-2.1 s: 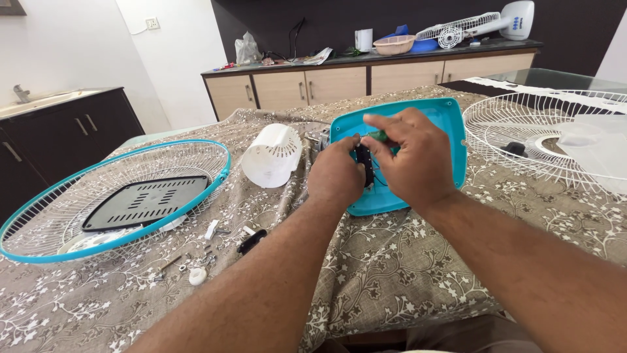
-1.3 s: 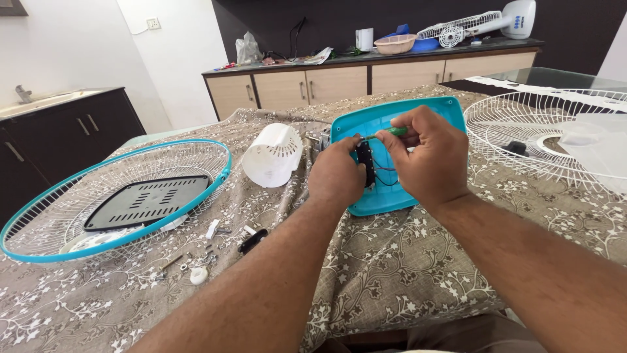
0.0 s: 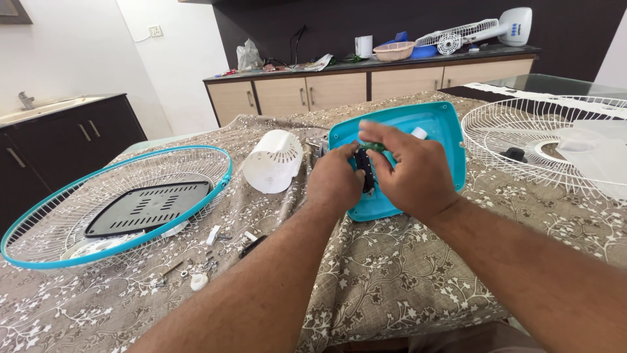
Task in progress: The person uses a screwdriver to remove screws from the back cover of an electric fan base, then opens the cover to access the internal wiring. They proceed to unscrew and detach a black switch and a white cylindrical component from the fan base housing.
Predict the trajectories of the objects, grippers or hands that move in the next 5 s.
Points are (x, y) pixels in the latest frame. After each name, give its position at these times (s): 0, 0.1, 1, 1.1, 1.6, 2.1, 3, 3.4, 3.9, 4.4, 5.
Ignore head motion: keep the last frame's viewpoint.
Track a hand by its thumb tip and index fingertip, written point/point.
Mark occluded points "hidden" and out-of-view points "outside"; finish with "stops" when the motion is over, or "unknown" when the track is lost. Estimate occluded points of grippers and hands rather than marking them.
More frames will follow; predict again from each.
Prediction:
green screwdriver: (374, 146) (375, 144) (364, 148) (363, 149) (361, 149) (371, 144) (375, 136) (375, 136) hidden hidden hidden
left hand: (363, 175)/(355, 145) (363, 176)/(355, 144) (362, 175)/(355, 146) (361, 175)/(355, 146) (362, 174)/(355, 145) (361, 176)/(353, 147) (361, 175)/(353, 144) (361, 174)/(353, 145) (360, 151)/(360, 136) (366, 142)/(365, 142) (370, 146)/(369, 137)
right hand: (371, 151)/(366, 132) (370, 151)/(373, 134) (364, 152)/(365, 139) (360, 156)/(366, 142) (360, 155)/(366, 142) (369, 149)/(368, 139) (377, 138)/(378, 126) (377, 138)/(373, 122) (413, 150)/(403, 148) (402, 202)/(389, 179) (400, 202)/(388, 179)

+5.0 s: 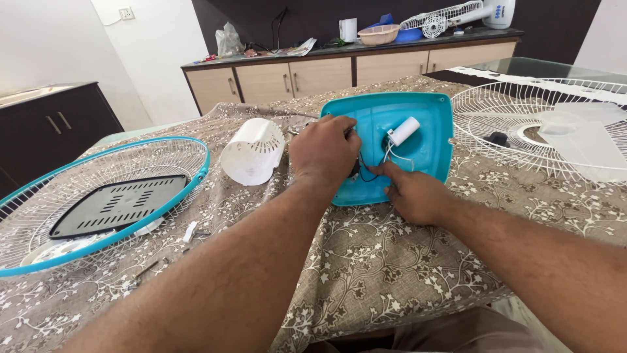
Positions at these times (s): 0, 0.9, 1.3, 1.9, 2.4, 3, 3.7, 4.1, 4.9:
black push-button switch: (355, 167) (354, 162) (353, 165) (347, 168) (345, 167) (345, 162) (345, 155) stops
left hand: (353, 133)/(352, 123) (351, 129)/(343, 133) (350, 129)/(339, 128) (345, 127)/(330, 126) (341, 130)/(332, 130) (356, 136)/(342, 138) (246, 185)/(235, 196) (184, 245)/(171, 254) (348, 177)/(327, 154)
right hand: (385, 191)/(372, 167) (385, 192)/(373, 169) (383, 194)/(372, 169) (379, 202)/(378, 198) (380, 202)/(378, 198) (377, 202)/(377, 199) (375, 209)/(379, 201) stops

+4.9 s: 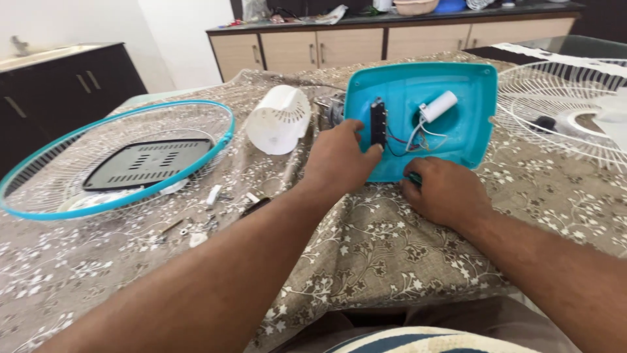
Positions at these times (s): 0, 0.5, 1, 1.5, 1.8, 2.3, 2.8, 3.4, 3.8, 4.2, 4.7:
green screwdriver: (414, 177) (420, 175) (415, 174) (414, 181) (424, 192) stops
left hand: (380, 149)/(359, 124) (385, 130)/(367, 122) (380, 129)/(363, 118) (380, 131)/(367, 119) (373, 135)/(368, 117) (380, 143)/(369, 120) (379, 139)/(368, 118) (357, 142)/(337, 139) (349, 145)/(339, 143) stops
right hand: (405, 185)/(411, 176) (408, 185)/(408, 175) (404, 184)/(403, 174) (400, 197)/(404, 182) (389, 146)/(396, 128) (380, 122)/(382, 123) (370, 117)/(385, 118) (363, 117)/(392, 108) (374, 114)/(389, 105) (374, 126)/(388, 113) (369, 111)/(383, 107)

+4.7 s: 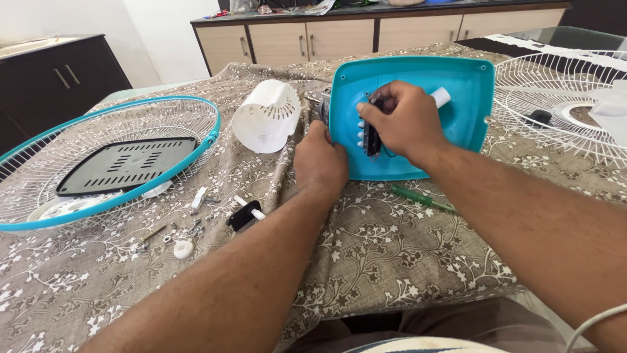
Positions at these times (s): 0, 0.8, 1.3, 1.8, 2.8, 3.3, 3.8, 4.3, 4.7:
black push-button switch: (371, 132) (366, 158) (363, 163) (363, 172) (363, 177) stops
left hand: (337, 144)/(328, 143) (381, 161)/(362, 158) (365, 158)/(367, 166) (375, 179)/(342, 160) (377, 201)/(361, 155) (379, 201)/(361, 160) stops
right hand: (358, 108)/(373, 104) (397, 133)/(398, 134) (398, 160)/(395, 159) (388, 182)/(381, 167) (384, 178)/(380, 168) (382, 175)/(383, 170) (382, 178)/(383, 173) (381, 173)/(383, 170) (381, 171)/(384, 169)

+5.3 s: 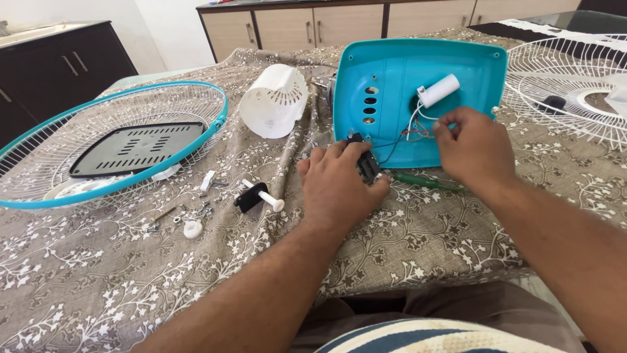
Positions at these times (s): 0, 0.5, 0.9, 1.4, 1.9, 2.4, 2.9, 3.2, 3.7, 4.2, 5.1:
black push-button switch: (364, 161) (367, 161) (368, 160) (365, 163) (364, 160) (365, 160) (371, 158) (370, 158) (371, 159) (363, 154) (213, 206)
left hand: (386, 185)/(365, 145) (384, 188)/(358, 134) (383, 186)/(359, 132) (379, 191)/(361, 135) (378, 187)/(353, 133) (388, 187)/(350, 133) (392, 190)/(358, 130) (390, 188)/(355, 131) (392, 187)/(355, 135) (385, 181)/(348, 127) (229, 229)/(196, 181)
right hand: (436, 130)/(443, 127) (391, 151)/(390, 139) (385, 153)/(380, 149) (382, 156)/(381, 152) (393, 140)/(395, 135) (418, 165)/(414, 155) (394, 169)/(386, 160) (395, 167)/(392, 162) (398, 165)/(398, 161) (403, 167)/(399, 157) (284, 200)/(273, 180)

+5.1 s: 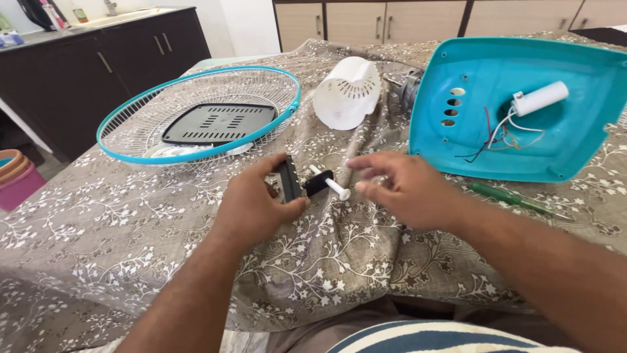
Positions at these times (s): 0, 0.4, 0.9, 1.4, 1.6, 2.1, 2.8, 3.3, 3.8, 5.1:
green screwdriver: (514, 200) (514, 200) (514, 200) (514, 200) (514, 200) (514, 200) (580, 144) (591, 154) (602, 147) (587, 111)
black push-button switch: (290, 181) (288, 179) (287, 177) (295, 172) stops
left hand: (305, 205)/(281, 156) (300, 202)/(276, 157) (301, 188)/(279, 150) (369, 147)/(357, 125) (421, 138)/(411, 111) (496, 145)/(490, 117) (487, 161)/(482, 134) (489, 174)/(487, 166) (491, 145)/(496, 103) (512, 108)/(510, 34)
right hand: (362, 187)/(351, 166) (325, 215)/(311, 191) (326, 220)/(313, 183) (389, 184)/(381, 150) (439, 156)/(439, 130) (522, 146)/(534, 143) (550, 159)/(554, 156) (584, 164)/(593, 161) (566, 167)/(579, 157) (555, 129)/(543, 126)

